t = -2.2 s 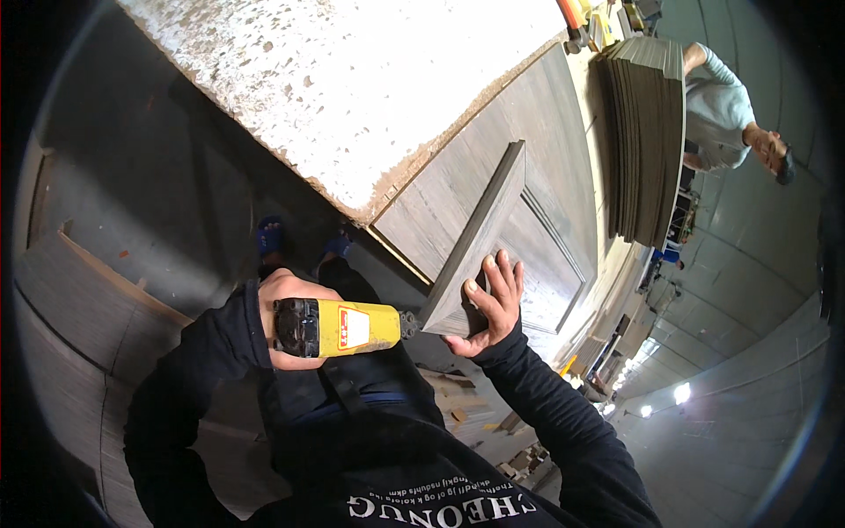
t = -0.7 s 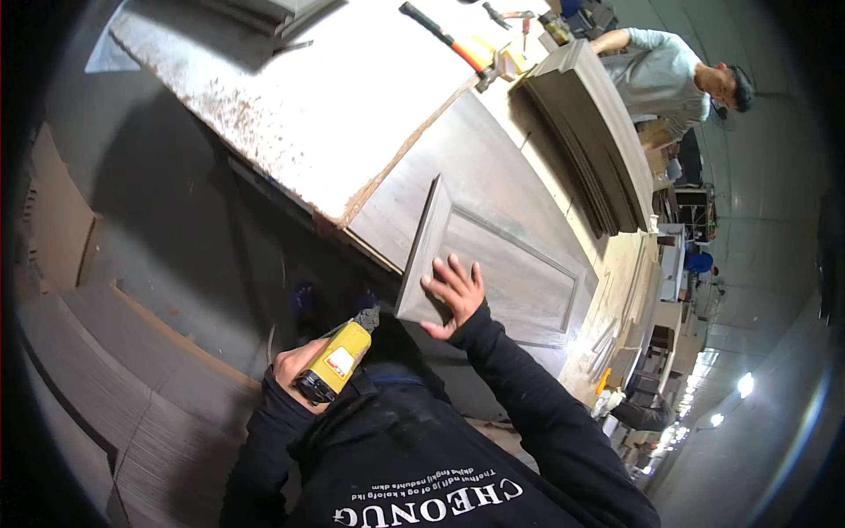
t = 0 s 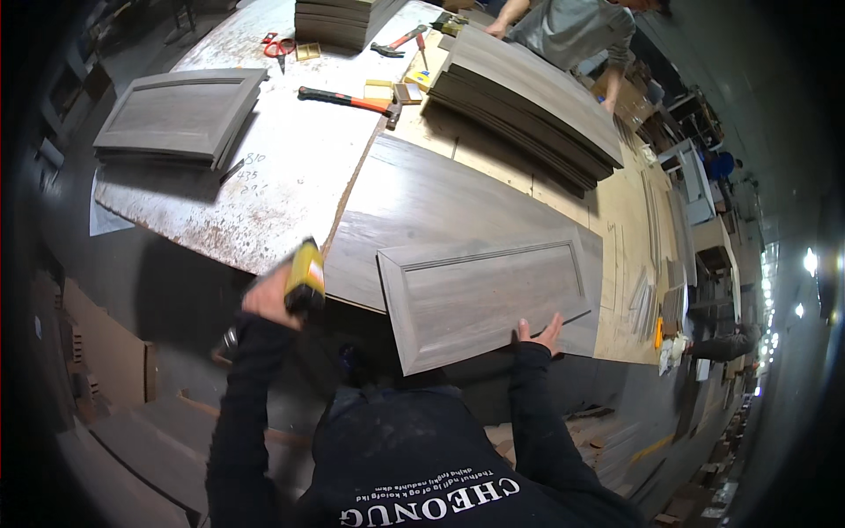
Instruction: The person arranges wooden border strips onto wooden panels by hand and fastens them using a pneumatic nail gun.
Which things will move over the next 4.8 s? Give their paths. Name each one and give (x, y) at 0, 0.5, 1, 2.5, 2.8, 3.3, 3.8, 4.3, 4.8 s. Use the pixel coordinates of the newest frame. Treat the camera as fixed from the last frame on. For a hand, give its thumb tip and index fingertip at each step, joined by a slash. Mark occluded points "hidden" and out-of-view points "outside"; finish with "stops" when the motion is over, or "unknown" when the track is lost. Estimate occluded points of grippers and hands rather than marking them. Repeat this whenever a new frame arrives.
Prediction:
yellow pneumatic nail gun: (302, 280) (287, 242) stops
gray wooden panel with border strips: (486, 298) (482, 298) (451, 291) (444, 287) (447, 287) (451, 274) (438, 268) stops
left hand: (308, 296)/(296, 263) (378, 263)/(372, 241) (371, 362)/(345, 326) (414, 390)/(392, 365) (395, 379)/(401, 368) (416, 356)/(404, 342) (411, 355)/(403, 346) (410, 360)/(405, 348) (420, 359)/(407, 349)
right hand: (521, 321)/(561, 313) (509, 329)/(550, 324) (499, 304)/(524, 283) (424, 389)/(411, 342) (424, 389)/(411, 343) (431, 362)/(417, 313) (435, 359)/(425, 315) (442, 357)/(431, 319) (441, 356)/(431, 317)

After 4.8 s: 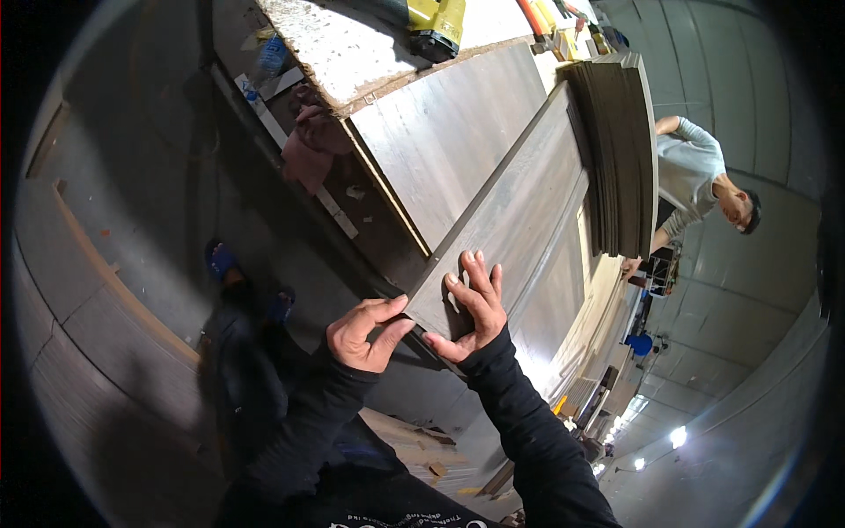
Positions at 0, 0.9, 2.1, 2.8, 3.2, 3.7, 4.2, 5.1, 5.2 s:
yellow pneumatic nail gun: (416, 18) (416, 18) (416, 18) (397, 7) (363, 196) (325, 280) (327, 274) (335, 264) (333, 247)
gray wooden panel with border strips: (522, 227) (520, 224) (524, 214) (527, 206) (517, 218) (525, 213) stops
left hand: (402, 324)/(399, 302) (418, 326)/(397, 304) (377, 312)/(360, 304) (370, 34)/outside (289, 257)/(333, 208) (310, 309)/(309, 291) (315, 304)/(317, 286) (312, 309)/(326, 276) (315, 292)/(324, 252)
right hand: (427, 334)/(449, 277) (425, 339)/(448, 308) (422, 333)/(441, 284) (422, 341)/(438, 292) (419, 345)/(434, 294) (425, 346)/(440, 297) (426, 348)/(441, 299) (422, 345)/(436, 295) (420, 341)/(434, 291)

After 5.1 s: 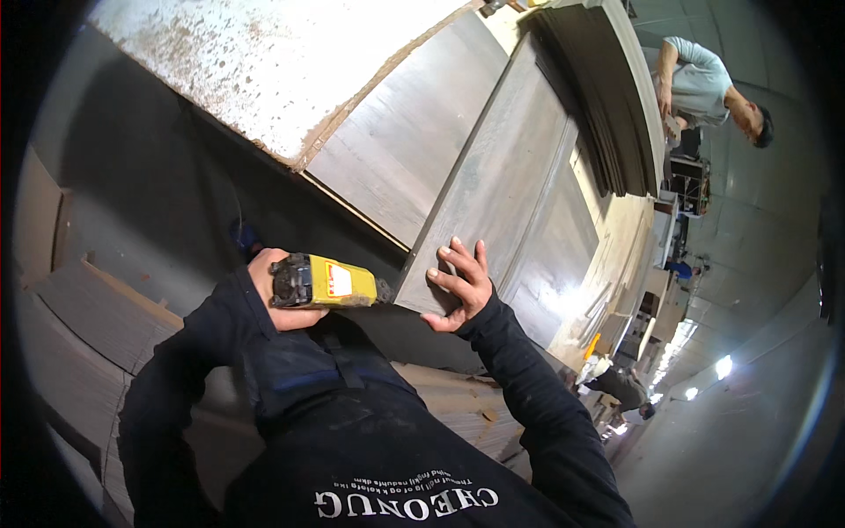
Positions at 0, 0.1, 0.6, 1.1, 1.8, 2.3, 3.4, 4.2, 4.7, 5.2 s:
yellow pneumatic nail gun: (326, 282) (313, 280) (347, 44) hidden hidden hidden hidden hidden hidden (318, 60)
gray wooden panel with border strips: (502, 178) (504, 176) (495, 184) (475, 197) (483, 245) (474, 215) (448, 167) (468, 193) (483, 209) (501, 232)
left hand: (320, 316)/(327, 287) (314, 310)/(315, 278) (338, 85)/(379, 33) (408, 318)/(411, 292) (365, 162)/(357, 125) (319, 130)/(312, 101) (318, 132)/(311, 112) (332, 149)/(324, 140) (287, 173)/(283, 168) (357, 244)/(357, 227)
right hand: (427, 316)/(431, 273) (425, 313)/(429, 270) (477, 278)/(519, 258) (486, 261)/(510, 242) (504, 309)/(514, 314) (514, 270)/(519, 268) unknown

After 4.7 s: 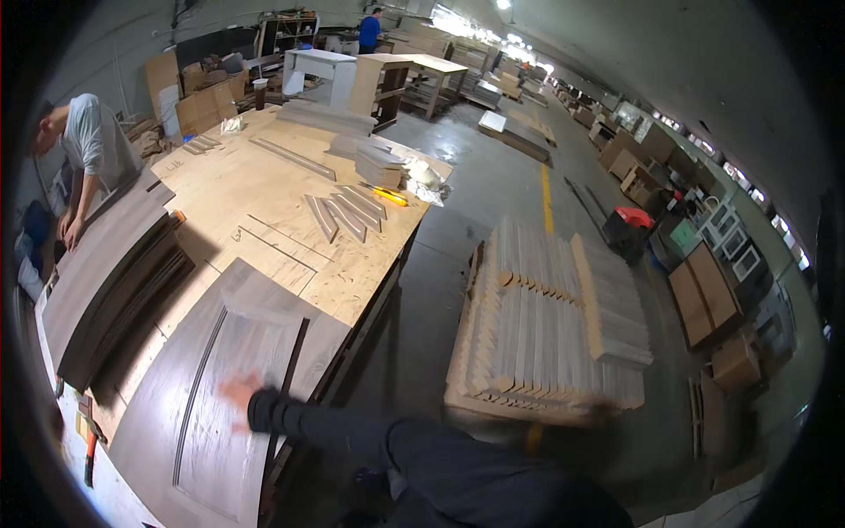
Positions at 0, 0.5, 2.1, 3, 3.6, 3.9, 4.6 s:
gray wooden panel with border strips: (235, 403) (235, 412) (229, 418) (230, 408) (228, 417) (229, 415) (218, 437)
left hand: outside (270, 527)/(260, 526) (270, 524)/(255, 522) outside outside outside outside
right hand: (237, 431)/(219, 394) (270, 514)/(250, 506) (267, 515)/(233, 501) (295, 321)/(292, 313) (312, 335)/(308, 329) (315, 346)/(309, 331) (253, 432)/(219, 407)

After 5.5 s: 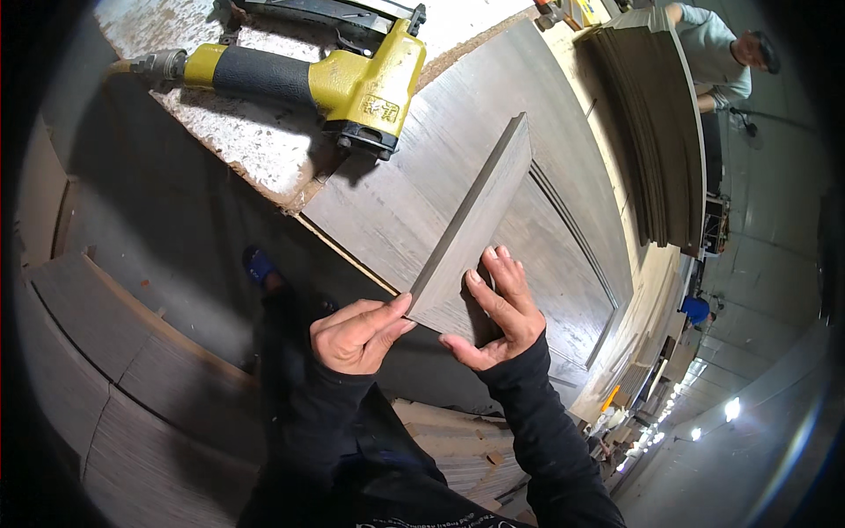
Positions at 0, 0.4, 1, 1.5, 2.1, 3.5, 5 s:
yellow pneumatic nail gun: (323, 73) (323, 73) (323, 73) (323, 73) (323, 73) (265, 261) (277, 220)
gray wooden panel with border strips: (522, 251) (521, 250) (525, 258) (547, 282) (546, 281) (542, 267) (558, 293)
left hand: (404, 324)/(407, 294) (404, 325)/(404, 303) (407, 336)/(405, 322) (414, 327)/(409, 293) (401, 310)/(394, 289) (254, 315)/(277, 273) (276, 236)/(283, 196)
right hand: (445, 336)/(471, 275) (446, 337)/(470, 275) (447, 343)/(465, 286) (445, 335)/(464, 278) (439, 328)/(454, 275) (441, 341)/(458, 289) (428, 339)/(446, 286)

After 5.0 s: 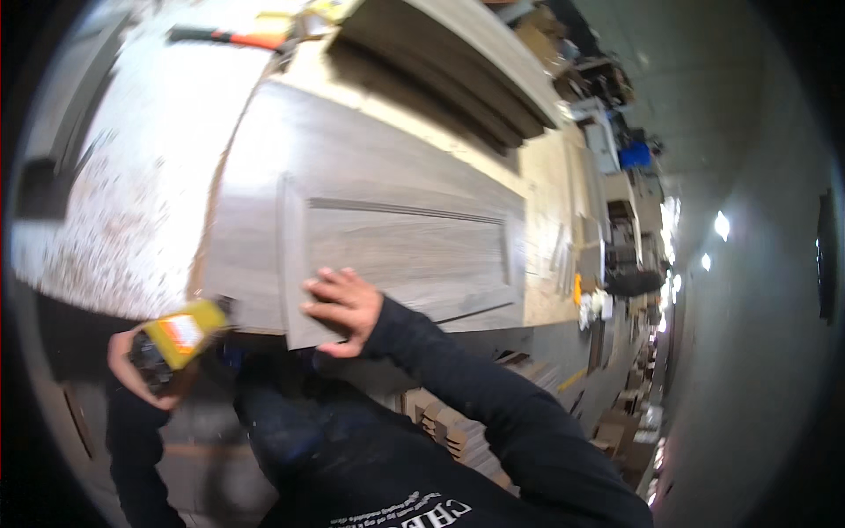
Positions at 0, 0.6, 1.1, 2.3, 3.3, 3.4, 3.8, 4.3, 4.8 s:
yellow pneumatic nail gun: (178, 341) (135, 236) (135, 236) (135, 236) (135, 236) (135, 236) (135, 236) (142, 235) (264, 380)
gray wooden panel with border strips: (403, 257) (412, 256) (401, 285) (392, 254) (398, 253) (393, 256) (398, 247) (402, 232) (400, 226)
left hand: (184, 347)/(178, 324) (296, 203)/(282, 150) (290, 337)/(264, 312) (349, 360)/(327, 339) (333, 363)/(325, 352) (329, 361)/(322, 350) (326, 368)/(324, 368) (149, 258)/(150, 206) (263, 403)/(264, 382)
right hand: (327, 345)/(310, 306) (412, 330)/(414, 292) (440, 318)/(437, 281) (373, 360)/(363, 304) (367, 360)/(354, 314) unknown

